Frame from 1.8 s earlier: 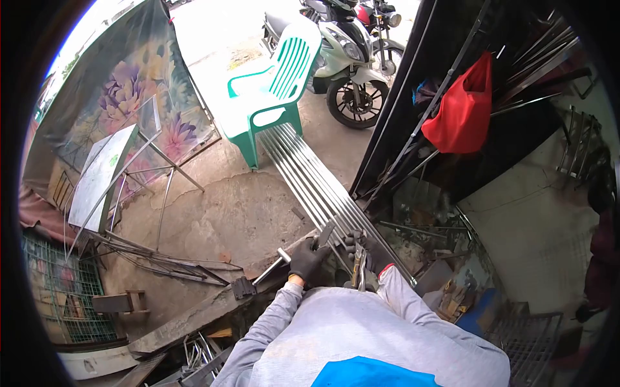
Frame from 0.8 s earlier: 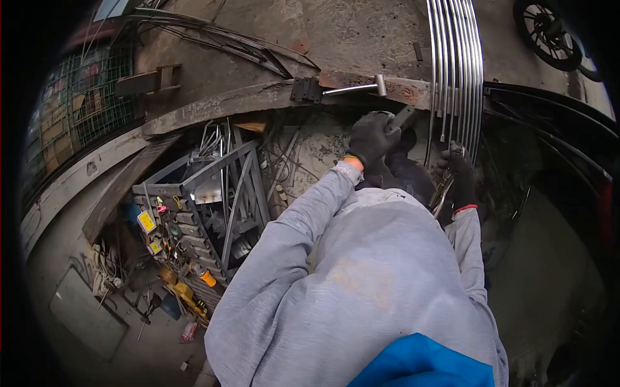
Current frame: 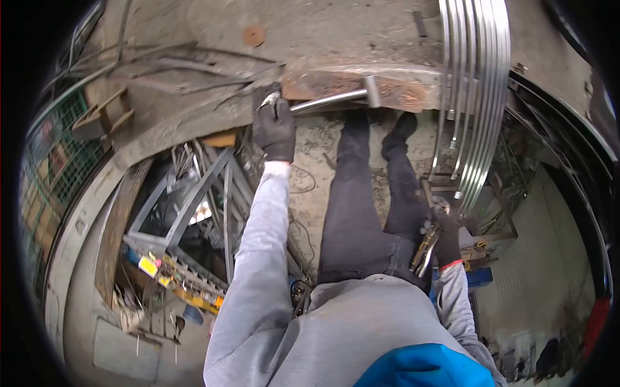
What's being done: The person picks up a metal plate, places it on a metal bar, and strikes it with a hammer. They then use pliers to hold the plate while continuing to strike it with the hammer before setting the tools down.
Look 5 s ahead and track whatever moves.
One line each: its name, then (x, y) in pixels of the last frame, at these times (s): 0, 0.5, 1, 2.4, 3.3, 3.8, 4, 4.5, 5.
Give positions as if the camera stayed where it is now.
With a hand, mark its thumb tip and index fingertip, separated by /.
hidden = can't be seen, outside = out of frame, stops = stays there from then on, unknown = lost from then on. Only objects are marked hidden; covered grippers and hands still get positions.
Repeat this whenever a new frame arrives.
steel hammer: (343, 97) (343, 97) (343, 97) (343, 97) (343, 97) (363, 94) (369, 94) (418, 112) (425, 113)
locking pliers: (426, 247) (420, 239) (423, 236) (419, 97) (417, 97) (414, 95) (414, 96) hidden hidden
flat dark metal plate: (419, 24) (424, 32) (404, 48) (407, 92) (406, 93) (393, 96) stops
left hand: (286, 102)/(274, 95) (426, 31)/(427, 23) (419, 61)/(406, 51) (406, 99)/(398, 90) (406, 100)/(398, 90) (347, 101)/(339, 88) (353, 107)/(342, 100) (401, 119)/(391, 117) (399, 119)/(392, 116)
right hand: (436, 209)/(433, 202) (422, 217)/(421, 210) (429, 214)/(420, 205) (411, 105)/(422, 87) stops

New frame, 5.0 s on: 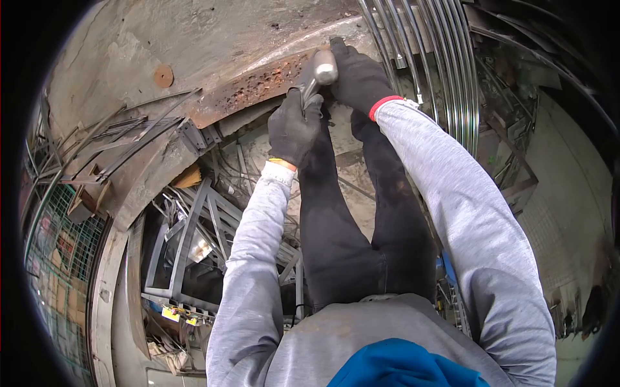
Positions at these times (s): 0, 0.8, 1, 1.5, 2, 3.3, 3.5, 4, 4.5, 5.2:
steel hammer: (318, 79) (251, 91) (243, 92) (194, 125) (194, 125) (194, 125) (250, 88) (313, 87) (321, 88) (245, 94)
locking pliers: hidden (327, 63) (327, 62) (342, 54) (345, 60) (337, 59) (336, 59) hidden hidden (339, 56)
flat dark metal plate: (307, 71) (308, 71) (307, 71) (317, 60) (321, 63) (309, 67) (309, 68) (306, 69) (302, 71) (311, 67)
left hand: (311, 99)/(303, 99) (249, 104)/(240, 92) (257, 98)/(241, 81) (311, 77)/(303, 58) (308, 73)/(304, 58) (265, 82)/(251, 71) (250, 100)/(237, 88) (298, 117)/(302, 102) (317, 115)/(312, 106) (244, 105)/(231, 92)
right hand: (325, 75)/(338, 43) (324, 76)/(336, 40) (323, 75)/(336, 38) (328, 65)/(332, 41) (341, 74)/(335, 41) (347, 66)/(327, 37) (343, 65)/(326, 32) (345, 66)/(325, 34) (349, 65)/(333, 38) (341, 67)/(330, 34)

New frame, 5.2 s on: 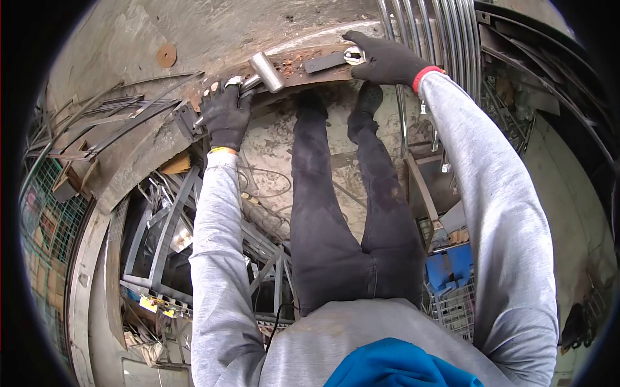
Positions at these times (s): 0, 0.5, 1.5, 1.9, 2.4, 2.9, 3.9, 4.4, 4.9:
steel hammer: (253, 81) (237, 90) stops
locking pliers: (355, 56) (399, 139) (470, 283) (473, 272) (455, 302) (473, 265) (478, 269) (450, 265) (426, 168)
flat dark metal plate: (325, 63) (366, 53) (530, 240) (533, 231) (500, 266) (362, 272) (469, 265) (376, 204) (277, 122)
left hand: (249, 93)/(238, 77) (357, 104)/(336, 92) (510, 286)/(494, 257) (504, 279)/(494, 240) (493, 281)/(490, 240) (419, 273)/(410, 257) (461, 290)/(464, 252) (382, 228)/(356, 187) (286, 134)/(270, 116)
right hand: (355, 68)/(349, 33) (393, 78)/(350, 88) (500, 270)/(494, 248) (506, 257)/(493, 244) (461, 308)/(464, 271) (492, 252)/(487, 243) (490, 260)/(493, 236) (476, 241)/(454, 229) (423, 138)/(415, 126)

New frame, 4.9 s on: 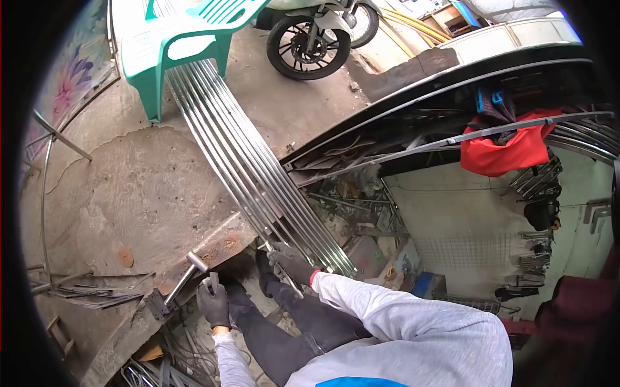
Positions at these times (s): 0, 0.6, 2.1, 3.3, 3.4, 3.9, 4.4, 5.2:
steel hammer: (185, 278) (185, 278) (185, 278) (185, 278) (185, 278) (191, 271) (215, 256) (220, 252)
locking pliers: (283, 265) (268, 246) (233, 242) (230, 245) stops
flat dark metal plate: (214, 283) (223, 254) (224, 247) (223, 248) (223, 249) (220, 254) stops
left hand: (220, 286)/(210, 281) (229, 260)/(218, 259) (228, 252)/(218, 248) (225, 252)/(217, 248) (226, 252)/(217, 247) (192, 278)/(181, 273) (219, 269)/(218, 270) (225, 262)/(225, 263)
right hand: (270, 253)/(268, 253) (260, 242)/(260, 232) (231, 252)/(232, 234) stops

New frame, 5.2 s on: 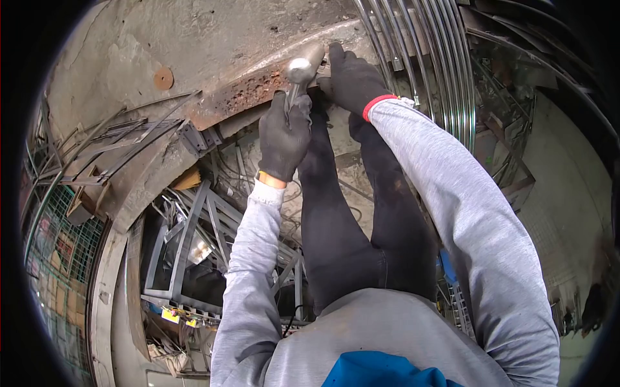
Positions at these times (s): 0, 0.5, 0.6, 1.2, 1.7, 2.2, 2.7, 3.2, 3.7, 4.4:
steel hammer: (299, 77) (260, 95) (250, 95) (229, 104) (229, 104) (229, 104) (229, 104) (229, 104) (229, 104) (242, 96)
locking pliers: (322, 65) (321, 65) (322, 66) (326, 59) (333, 62) (335, 61) (332, 63) (328, 60) (323, 62) (324, 65)
flat dark metal plate: (304, 77) (302, 77) (303, 78) (312, 67) (312, 65) (313, 67) (312, 66) (310, 67) (308, 67) (296, 69)
left hand: (302, 102)/(301, 102) (259, 110)/(246, 106) (244, 110)/(233, 101) (310, 76)/(298, 64) (301, 72)/(299, 58) (296, 73)/(298, 58) (295, 73)/(300, 58) (293, 73)/(299, 58) (297, 73)/(299, 60) (245, 100)/(230, 82)
right hand: (320, 81)/(337, 52) (320, 80)/(336, 47) (320, 81)/(336, 48) (326, 71)/(337, 43) (334, 79)/(330, 45) (330, 79)/(328, 46) (330, 79)/(324, 46) (333, 75)/(316, 45) (330, 74)/(319, 42) (333, 74)/(325, 42)

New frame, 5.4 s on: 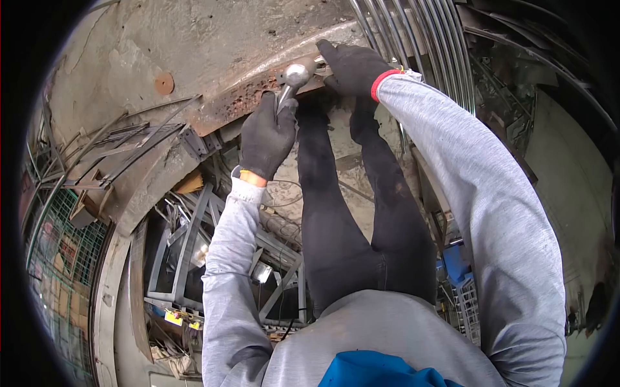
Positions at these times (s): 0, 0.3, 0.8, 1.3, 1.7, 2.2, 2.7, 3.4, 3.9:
steel hammer: (293, 83) (298, 79) (254, 103) (236, 123) stops
locking pliers: (323, 66) (325, 70) (355, 74) (423, 216) (472, 288) (502, 317) (503, 289) (511, 281) (501, 256)
flat dark metal plate: (282, 78) (286, 80) (302, 57) (362, 95) (472, 235) (550, 305) (514, 320) outside (240, 273)
left hand: (293, 100)/(281, 101) (295, 98)/(284, 96) (254, 111)/(240, 100) (356, 175)/(330, 150) (445, 300)/(452, 279) (490, 373)/(501, 314) (515, 322)/(510, 299) outside (241, 272)/(245, 267)
right hand: (330, 77)/(325, 44) (331, 77)/(325, 44) (332, 69)/(331, 53) (420, 140)/(383, 166) (490, 260)/(447, 263) (537, 300)/(504, 322) (525, 282)/(505, 273) (534, 278)/(526, 248) (526, 233)/(513, 215)

